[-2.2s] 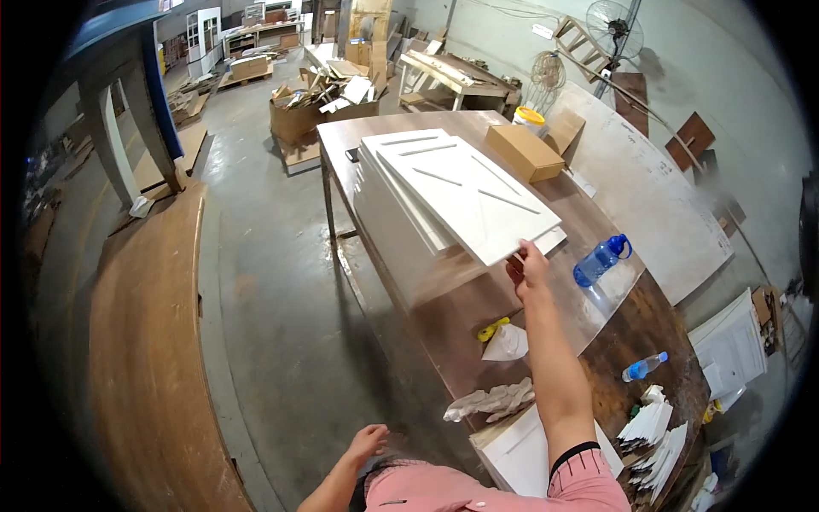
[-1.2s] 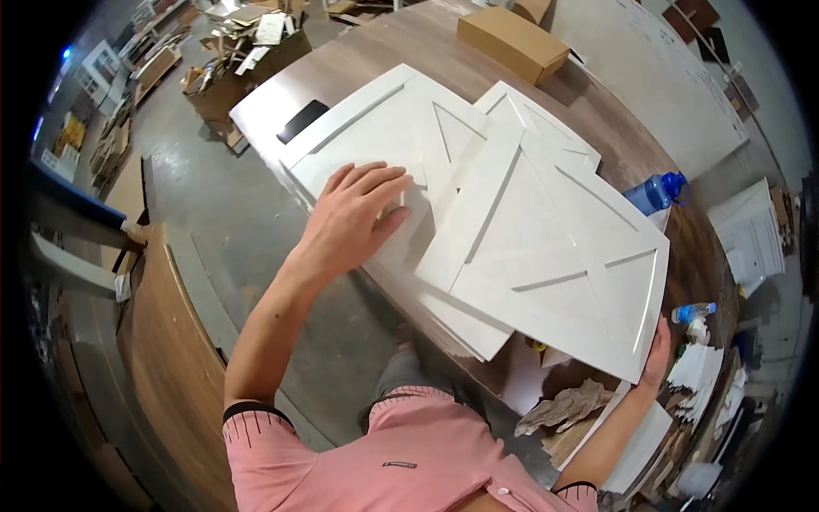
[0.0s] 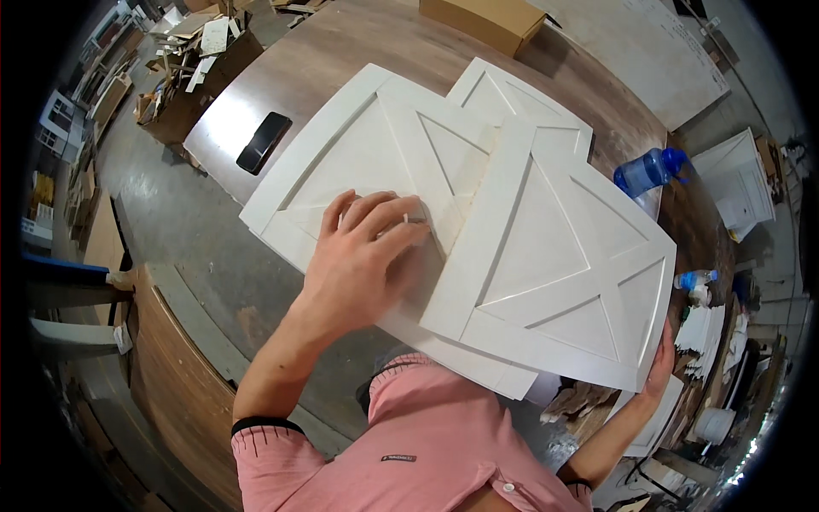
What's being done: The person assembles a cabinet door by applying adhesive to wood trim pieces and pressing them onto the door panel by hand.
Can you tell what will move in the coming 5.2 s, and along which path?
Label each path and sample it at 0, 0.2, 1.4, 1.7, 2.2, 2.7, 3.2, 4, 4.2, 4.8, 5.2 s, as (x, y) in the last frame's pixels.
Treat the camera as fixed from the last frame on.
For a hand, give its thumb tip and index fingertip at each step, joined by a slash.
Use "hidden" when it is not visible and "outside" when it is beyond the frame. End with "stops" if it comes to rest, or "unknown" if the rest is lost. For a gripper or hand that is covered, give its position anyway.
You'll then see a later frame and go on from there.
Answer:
white door panel with X trim: (591, 266) (595, 271) (581, 248) (561, 234) (457, 213) (453, 210) (466, 217) stops
plain white framed door panel: (650, 416) (650, 416) (650, 416) (650, 416) (650, 416) (650, 416) (650, 416) (650, 416) (650, 416) (637, 407) (609, 389)
left hand: (403, 255)/(421, 227) (407, 234)/(416, 207) (422, 331)/(420, 306) (365, 313)/(362, 281) (259, 198)/(254, 180) (240, 206)/(237, 194) (241, 248)/(233, 228) (537, 416)/(546, 411) (592, 395)/(603, 382) (576, 341)/(578, 325) (605, 364)/(602, 343)
right hand: (670, 329)/(659, 309) (671, 329)/(659, 309) (656, 326)/(652, 302) (646, 311)/(638, 288) (548, 354)/(573, 307) (528, 334)/(571, 288) (527, 358)/(542, 322) (518, 476)/(524, 459) (563, 474)/(569, 459) (635, 451)/(642, 444) (658, 433)/(664, 429)

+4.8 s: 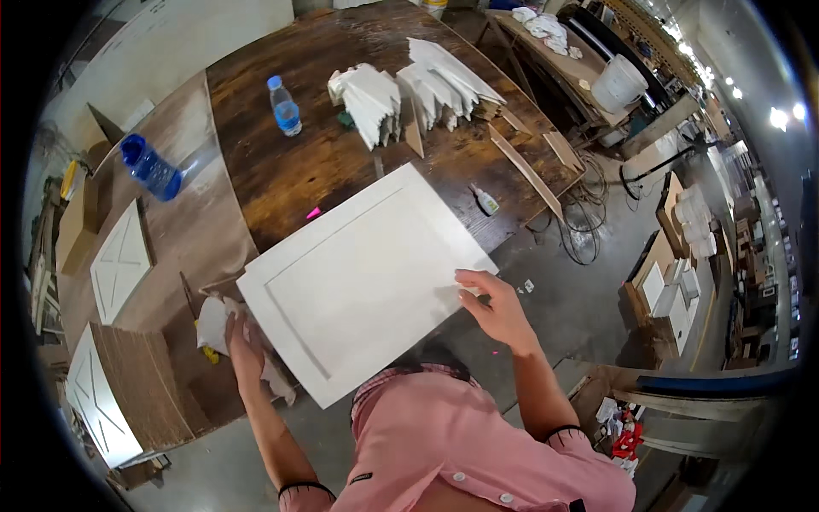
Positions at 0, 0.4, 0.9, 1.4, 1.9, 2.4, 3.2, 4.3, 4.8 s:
plain white framed door panel: (365, 282) (363, 283) (368, 289) (373, 282) (376, 271) (383, 265) (373, 275) stops
white plastic glue bag: (212, 323) (212, 323) (212, 323) (212, 323) (212, 323) (225, 298) (495, 201) (508, 148) (508, 148)
long pointed wood trim strip: (526, 172) (526, 172) (505, 181) (514, 188) stops
left hand: (252, 317)/(244, 304) (257, 316)/(239, 306) (272, 306)/(251, 294) (283, 335)/(268, 324) (301, 347)/(291, 334) (232, 309)/(223, 318) (480, 245)/(464, 220) (370, 223)/(358, 200) (372, 222)/(361, 198)
right hand: (469, 295)/(468, 276) (528, 204)/(532, 190) (528, 215)/(533, 202) (472, 224)/(466, 210) (480, 242)/(477, 218) (496, 239)/(499, 212) (527, 195)/(476, 171) (507, 134)/(509, 136) (506, 135)/(509, 135)

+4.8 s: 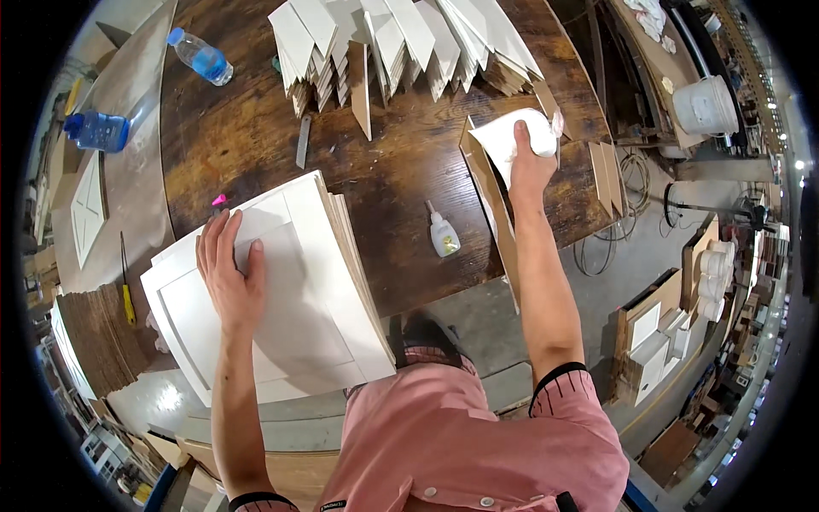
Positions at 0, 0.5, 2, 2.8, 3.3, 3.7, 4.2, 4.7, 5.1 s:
white plastic glue bag: (514, 142) (516, 145) (534, 202) (551, 258) (557, 290) (558, 306) (568, 312) (562, 195) (523, 168)
right hand: (517, 122)/(526, 120) (519, 125)/(528, 123) (539, 187)/(546, 182) (555, 246)/(572, 235) (559, 279)/(588, 268) (561, 296)/(568, 290) (578, 306)/(590, 293) (581, 184)/(575, 176) (516, 156)/(526, 152)

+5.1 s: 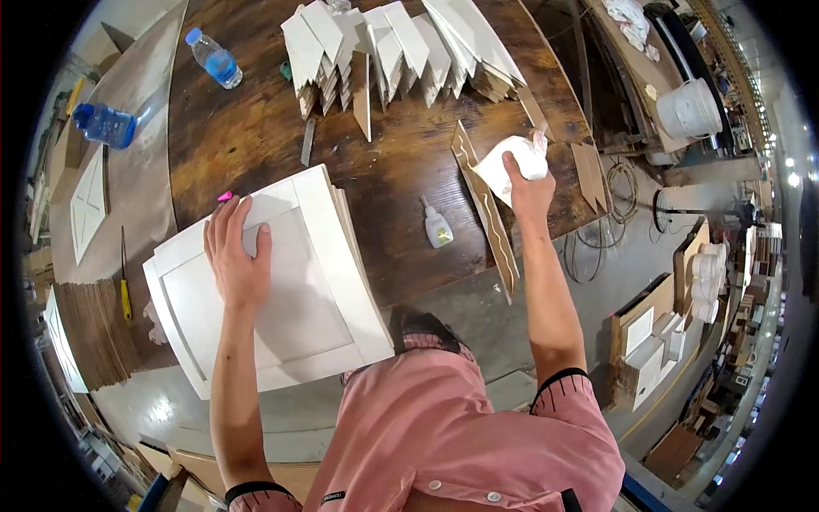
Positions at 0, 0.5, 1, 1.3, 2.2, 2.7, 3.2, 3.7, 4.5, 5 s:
white plastic glue bag: (511, 166) (518, 182) (515, 170) (514, 182) (552, 220) (510, 139) (515, 141) (536, 246) (553, 317) (604, 280)
right hand: (504, 155)/(513, 153) (508, 174)/(521, 170) (501, 164)/(517, 159) (500, 177)/(517, 171) (580, 207)/(559, 192) (514, 127)/(515, 128) (519, 128)/(525, 129) (578, 234)/(553, 211) (590, 313)/(573, 281) (628, 279)/(616, 253)

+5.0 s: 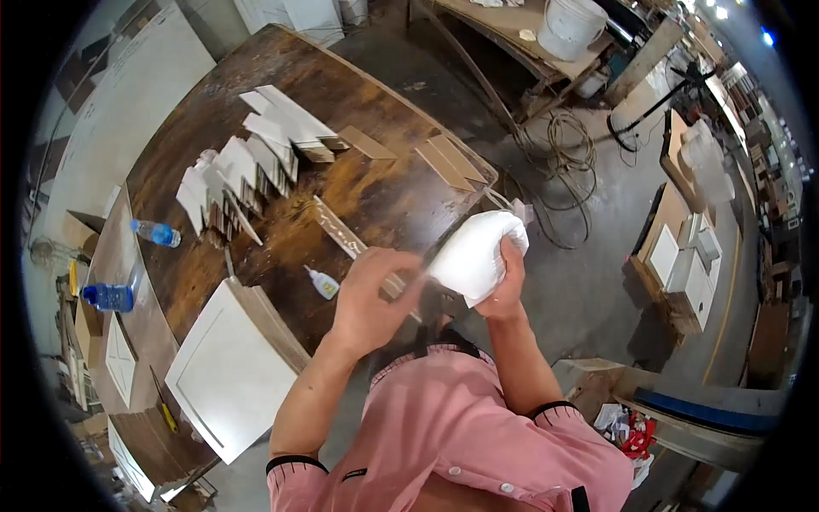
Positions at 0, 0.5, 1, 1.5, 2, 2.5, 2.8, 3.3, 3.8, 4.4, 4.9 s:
white plastic glue bag: (477, 255) (525, 219) (560, 258) (539, 217) (442, 172) (408, 173) (415, 172) (430, 181) (448, 197) (462, 205) (436, 163)
short pointed wood trim strip: (443, 166) (443, 166) (431, 168) (398, 208) stops
short pointed wood trim strip: (458, 157) (458, 157) (445, 156) (412, 193) stops
left hand: (415, 280)/(409, 263) (438, 211)/(436, 189) (470, 186)/(465, 163) (389, 217)/(373, 192) (304, 293)/(283, 286) stops
right hand: (506, 238)/(478, 222) (553, 200)/(529, 187) (583, 243)/(561, 234) (559, 199)/(538, 193) (444, 155)/(442, 151) (397, 164)/(405, 158) (403, 162)/(412, 156) (420, 171)/(429, 165) (439, 189)/(446, 181) (454, 200)/(462, 188) (430, 149)/(437, 143)

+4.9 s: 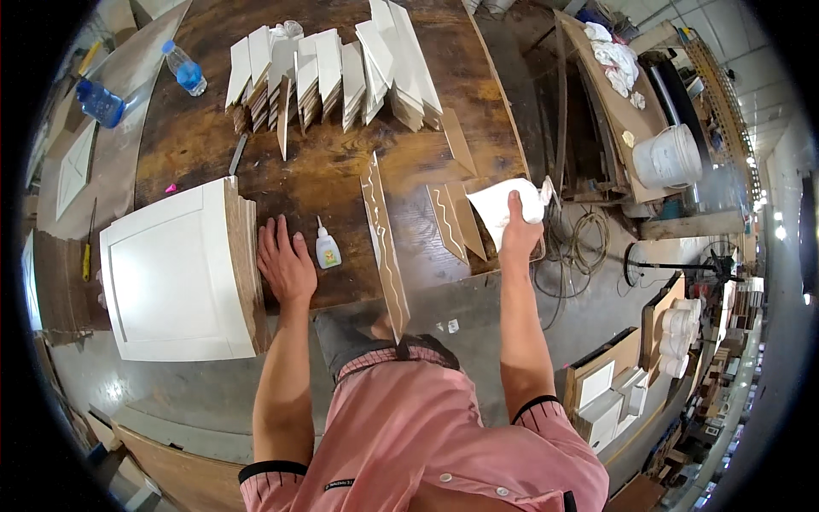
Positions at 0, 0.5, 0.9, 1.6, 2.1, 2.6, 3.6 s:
white plastic glue bag: (507, 207) (494, 197) (499, 216) (517, 243) (517, 260) (541, 308) (106, 370)
right hand: (513, 193)/(519, 190) (495, 182)/(502, 180) (500, 201)/(510, 197) (516, 231)/(528, 225) (516, 249)/(526, 243) (572, 304)/(558, 281) (220, 389)/(202, 321)

